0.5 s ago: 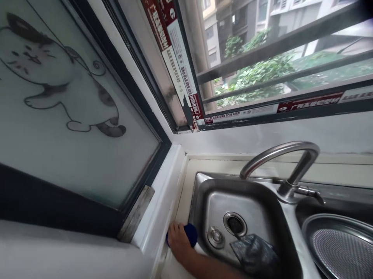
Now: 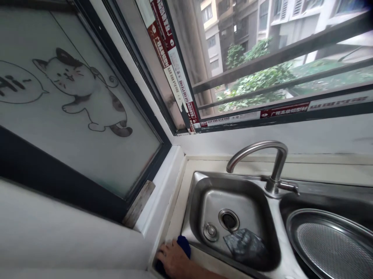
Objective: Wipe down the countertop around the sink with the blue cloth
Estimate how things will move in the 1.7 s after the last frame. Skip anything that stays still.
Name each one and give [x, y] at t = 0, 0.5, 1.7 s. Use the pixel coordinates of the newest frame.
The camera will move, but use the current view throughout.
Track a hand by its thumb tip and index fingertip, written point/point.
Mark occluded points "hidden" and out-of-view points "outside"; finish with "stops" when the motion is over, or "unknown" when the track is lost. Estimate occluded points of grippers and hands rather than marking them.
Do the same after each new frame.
blue cloth: [181, 247] [224, 263] outside
right hand: [162, 266]/[161, 260] outside outside

